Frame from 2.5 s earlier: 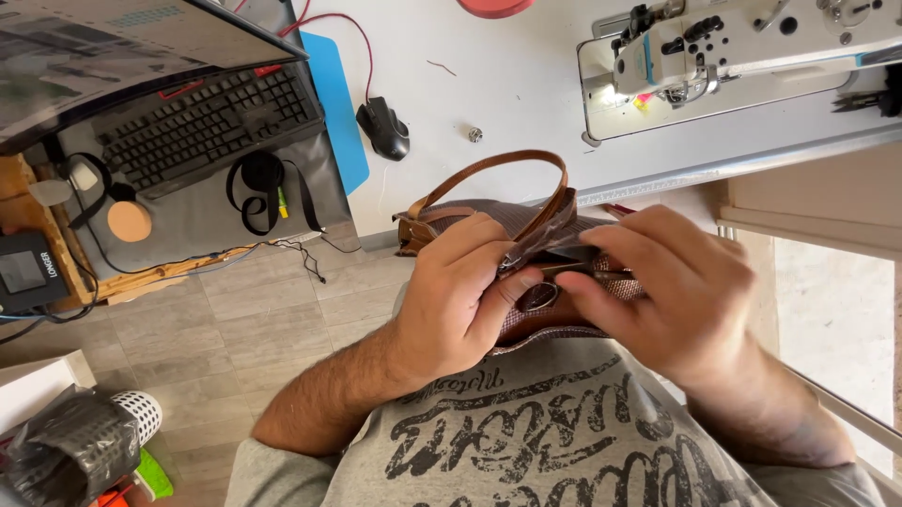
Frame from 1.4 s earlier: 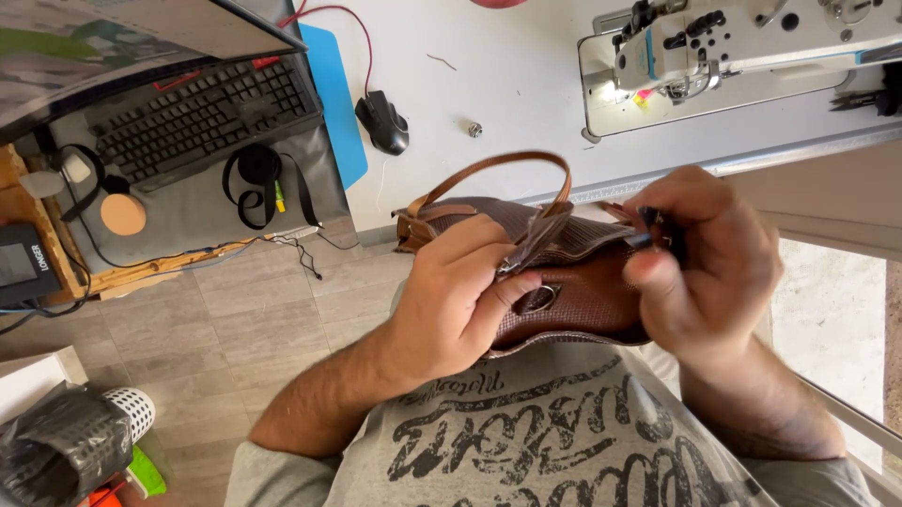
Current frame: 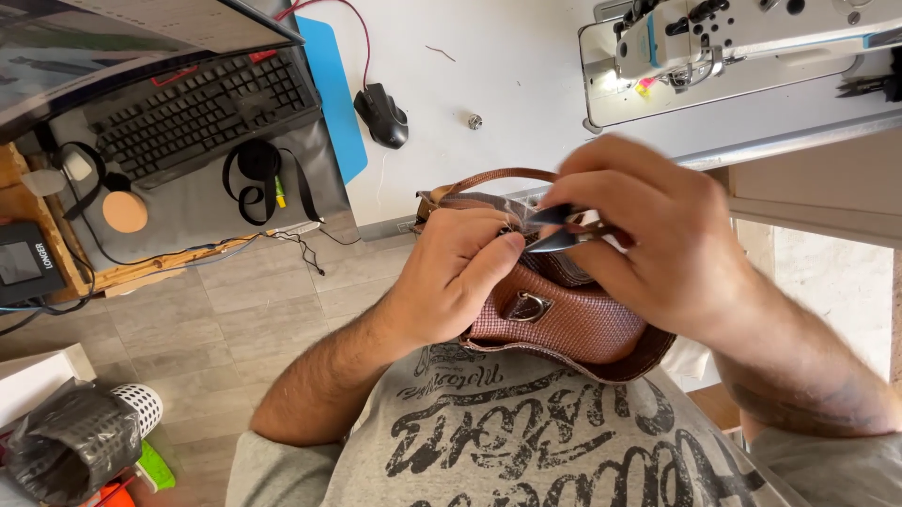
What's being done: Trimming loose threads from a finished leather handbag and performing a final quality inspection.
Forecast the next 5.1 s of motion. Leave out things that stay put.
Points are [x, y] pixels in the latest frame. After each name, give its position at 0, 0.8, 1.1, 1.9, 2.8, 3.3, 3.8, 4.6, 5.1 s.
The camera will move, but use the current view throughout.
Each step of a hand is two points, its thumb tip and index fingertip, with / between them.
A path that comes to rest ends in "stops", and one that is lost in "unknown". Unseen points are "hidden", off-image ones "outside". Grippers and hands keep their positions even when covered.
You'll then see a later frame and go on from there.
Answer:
brown leather handbag: [550, 289] [535, 278] [533, 275] [527, 258] [529, 247] [538, 270] [530, 275] [472, 190] [484, 207]
metal thread snips: [575, 230] [560, 236] [557, 233] [554, 226] [610, 227] [570, 237] [564, 240] [633, 376] [641, 371]
left hand: [518, 231]/[479, 273] [505, 221]/[477, 265] [501, 217]/[477, 264] [504, 214]/[489, 260] [501, 207]/[475, 251] [530, 231]/[497, 272] [527, 248]/[496, 275] [496, 249]/[503, 264] [505, 256]/[509, 275]
right hand: [558, 213]/[552, 196] [545, 240]/[555, 224] [538, 233]/[553, 219] [530, 226]/[545, 212] [597, 249]/[587, 212] [598, 218]/[543, 216] [594, 202]/[549, 216] [563, 328]/[576, 321] [556, 360]/[567, 329]

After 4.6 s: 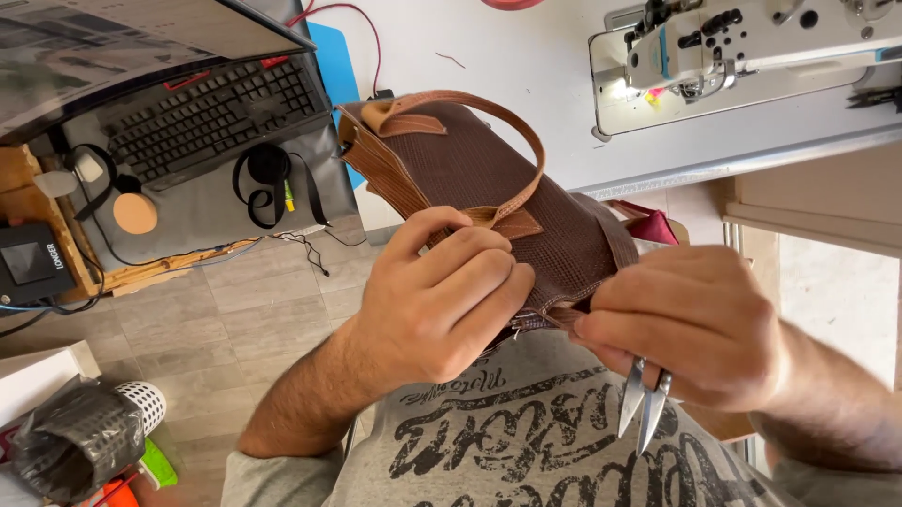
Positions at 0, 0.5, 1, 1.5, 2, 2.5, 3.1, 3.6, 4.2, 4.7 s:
brown leather handbag: [486, 204] [498, 220] [512, 204] [551, 263] [536, 186] [554, 185] [526, 176] [536, 175] [543, 171] [546, 194]
metal thread snips: [645, 392] [653, 386] [623, 325] [616, 233] [503, 297] [584, 233] [552, 209] [551, 207] [561, 204] [586, 216]
left hand: [512, 264]/[517, 279] [520, 272]/[522, 289] [548, 293]/[541, 305] [542, 210]/[531, 173] [557, 213]/[540, 201] [499, 236]/[529, 188] [503, 220]/[526, 183] [512, 216]/[531, 181] [529, 224]/[539, 175] [528, 229]/[543, 173]
right hand: [575, 342]/[588, 335] [567, 373]/[579, 342] [584, 347]/[583, 335] [573, 233]/[579, 247] [506, 266]/[507, 256] [560, 260]/[569, 205] [536, 216]/[564, 188] [534, 209]/[571, 207] [544, 208]/[597, 222] [544, 241]/[563, 187]

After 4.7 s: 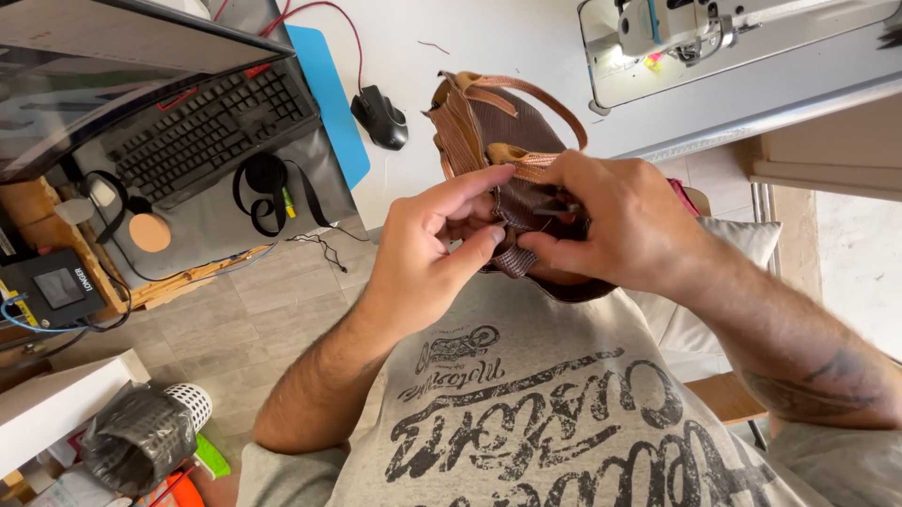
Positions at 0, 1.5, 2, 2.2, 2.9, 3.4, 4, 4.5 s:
brown leather handbag: [519, 190] [498, 211] [502, 209] [507, 211] [512, 212] [505, 202] [543, 183] [540, 182]
metal thread snips: [567, 208] [533, 263] [530, 260] [529, 256] [564, 204] [565, 220] [612, 131] [608, 118]
left hand: [501, 231]/[510, 171] [486, 274]/[497, 215] [491, 269]/[502, 223] [497, 271]/[506, 225] [498, 261]/[505, 210] [492, 252]/[454, 244] [459, 243]/[462, 197] [419, 251]/[424, 257]
right hand: [525, 238]/[539, 180] [526, 270]/[552, 249] [525, 263]/[556, 254] [519, 263]/[554, 257] [522, 260]/[538, 198] [524, 231]/[534, 220] [574, 154]/[584, 144] [569, 145]/[580, 135]

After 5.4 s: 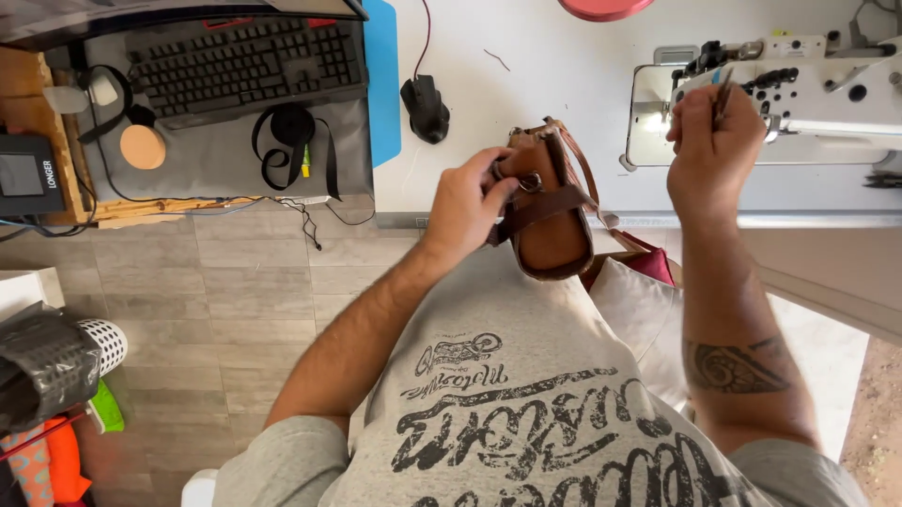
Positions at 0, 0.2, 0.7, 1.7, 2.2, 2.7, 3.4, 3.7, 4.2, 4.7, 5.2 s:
brown leather handbag: [543, 200] [532, 203] [493, 93] [535, 94] [537, 103] [522, 112] [520, 147] [526, 150] [550, 129] [562, 115] [553, 110]
metal thread snips: [722, 99] [660, 168] [646, 211] [647, 233] [623, 173] [627, 182] stops
left hand: [517, 182]/[516, 158] [498, 196]/[496, 184] [524, 129]/[512, 132] [576, 196]/[582, 193] [492, 237]/[492, 241] [484, 263]/[489, 249] [570, 236]/[571, 238] [583, 213]/[582, 214] [580, 206]/[582, 204] [586, 201]/[588, 199] [572, 190]/[571, 189]
right hand: [701, 95]/[681, 117] [647, 156]/[638, 168] [626, 208]/[618, 216] [622, 239]/[633, 233] [616, 183]/[626, 172] [541, 215]/[556, 199] [580, 233]/[572, 237] [598, 217]/[609, 214] [655, 189]/[650, 196] [617, 186]/[613, 189] [606, 219]/[615, 228]

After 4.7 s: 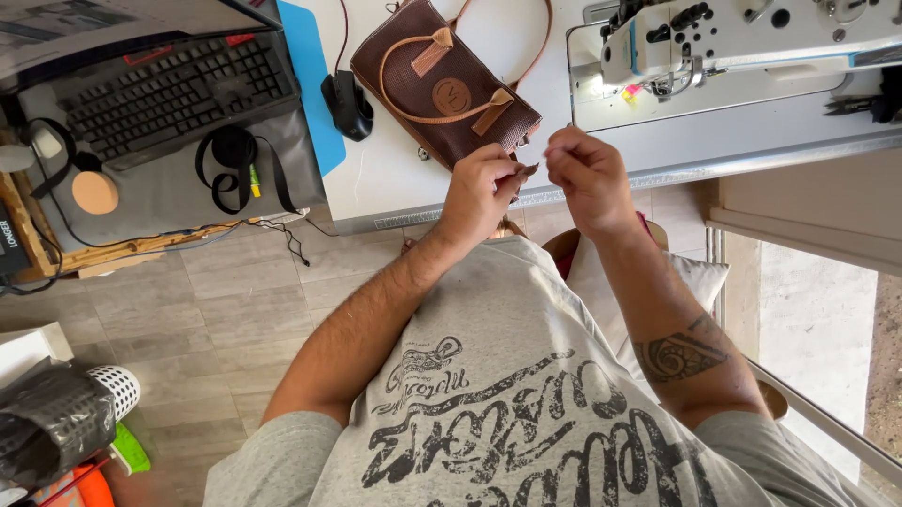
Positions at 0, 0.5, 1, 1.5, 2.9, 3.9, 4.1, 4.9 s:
brown leather handbag: [445, 87] [442, 83] [438, 84] [439, 87] [376, 181] hidden hidden hidden
left hand: [524, 174]/[526, 172] [509, 165]/[508, 164] [510, 175]/[506, 175] [511, 186]/[512, 180] [289, 372]/[298, 374] outside outside outside
right hand: [555, 154]/[550, 157] [551, 190]/[563, 197] [564, 143]/[562, 155] [512, 180]/[516, 176] [319, 284]/[331, 279] outside outside outside

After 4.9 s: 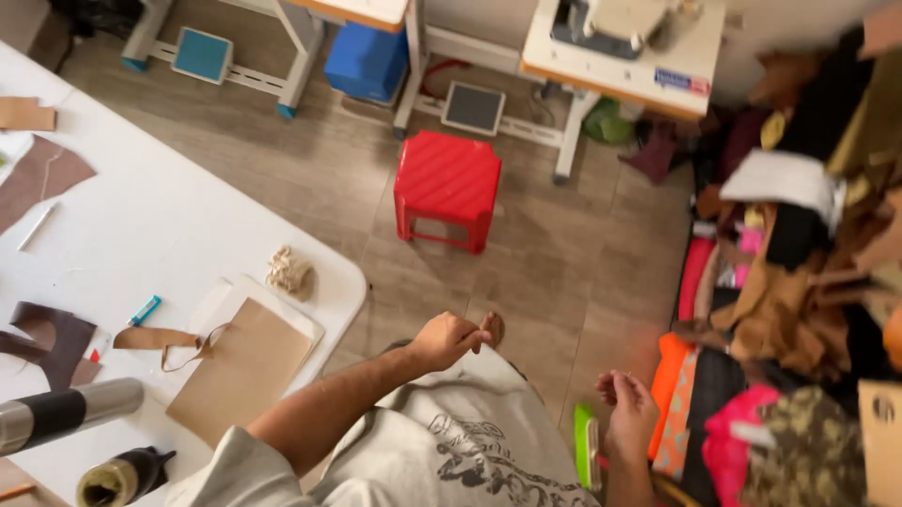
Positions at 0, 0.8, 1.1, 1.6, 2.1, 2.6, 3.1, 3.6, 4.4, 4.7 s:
left hand: [490, 333]/[474, 355] [458, 17]/[463, 6] outside outside outside outside outside outside outside outside
right hand: [620, 375]/[611, 376] [542, 170]/[539, 172] [458, 94]/[456, 102] [418, 72]/[412, 75] [396, 23]/[393, 24] [414, 43]/[409, 47] [416, 56]/[409, 57] [415, 60]/[410, 62] [387, 31]/[386, 34] outside/[383, 2]

